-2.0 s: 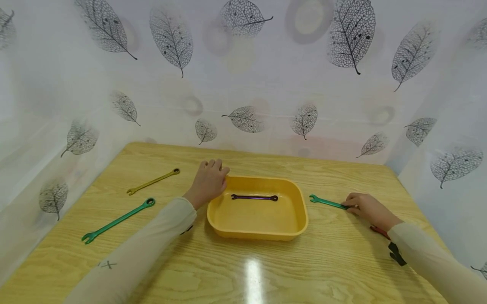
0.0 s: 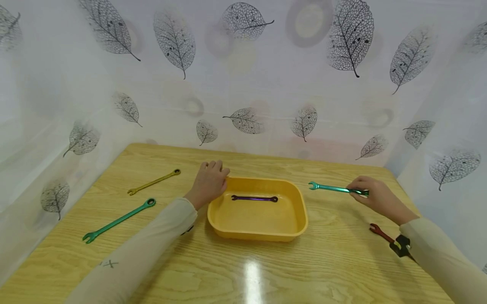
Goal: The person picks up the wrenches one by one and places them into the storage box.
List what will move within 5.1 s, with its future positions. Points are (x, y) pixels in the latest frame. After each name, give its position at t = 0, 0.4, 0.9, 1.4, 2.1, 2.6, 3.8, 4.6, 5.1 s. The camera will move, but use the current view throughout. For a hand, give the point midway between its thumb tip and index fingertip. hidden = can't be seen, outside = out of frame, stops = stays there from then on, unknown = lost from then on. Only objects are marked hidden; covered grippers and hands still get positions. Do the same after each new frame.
shorter green combination wrench: (339, 189) (335, 183) (327, 176) (317, 171) (301, 174) (286, 177) (257, 189) (249, 196) (249, 198)
right hand: (350, 194) (346, 188) (338, 180) (327, 176) (311, 177) (297, 180) (270, 189) (260, 197) (259, 199)

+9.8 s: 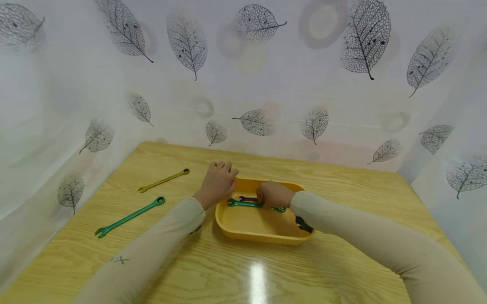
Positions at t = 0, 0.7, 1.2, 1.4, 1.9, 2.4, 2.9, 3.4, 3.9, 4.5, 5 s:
right hand: (261, 207) (263, 201) (270, 196) (276, 194) (291, 191) (319, 188) (356, 200) (390, 214) (400, 222) (413, 242) (417, 254)

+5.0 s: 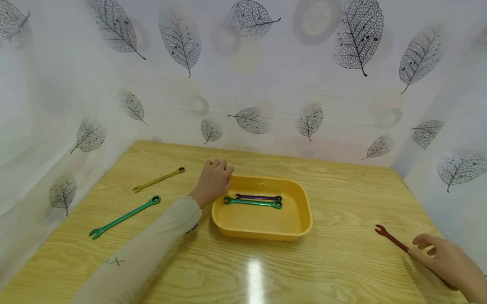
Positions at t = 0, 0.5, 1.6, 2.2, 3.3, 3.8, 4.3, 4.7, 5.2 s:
right hand: (410, 247) (412, 258) (414, 260) (414, 260) (416, 261) (413, 261) (411, 258) (412, 257) (408, 251)

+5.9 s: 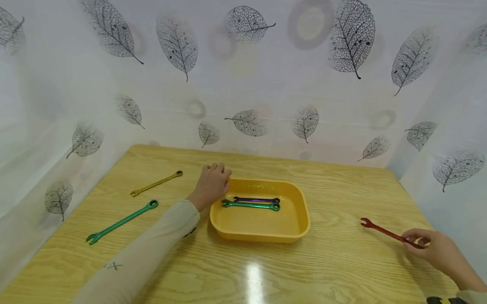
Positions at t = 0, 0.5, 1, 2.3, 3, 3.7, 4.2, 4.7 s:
red combination wrench: (396, 236) (388, 224) (370, 207) (315, 180) (285, 177) (261, 185) (253, 192) (246, 197)
right hand: (403, 244) (398, 232) (380, 213) (327, 185) (297, 182) (273, 188) (264, 193) (257, 198)

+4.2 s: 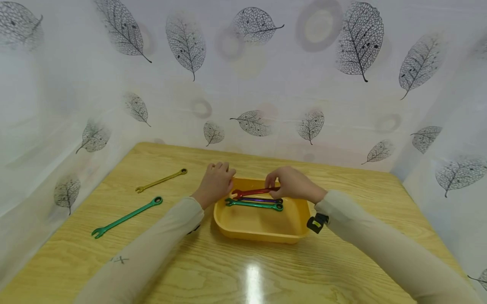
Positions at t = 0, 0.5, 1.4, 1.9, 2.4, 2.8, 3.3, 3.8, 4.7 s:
red combination wrench: (257, 192) (251, 197) (247, 201) (247, 202) (248, 204) (249, 206) (251, 209) stops
right hand: (268, 193) (261, 198) (254, 203) (253, 205) (254, 206) (254, 208) (255, 210) stops

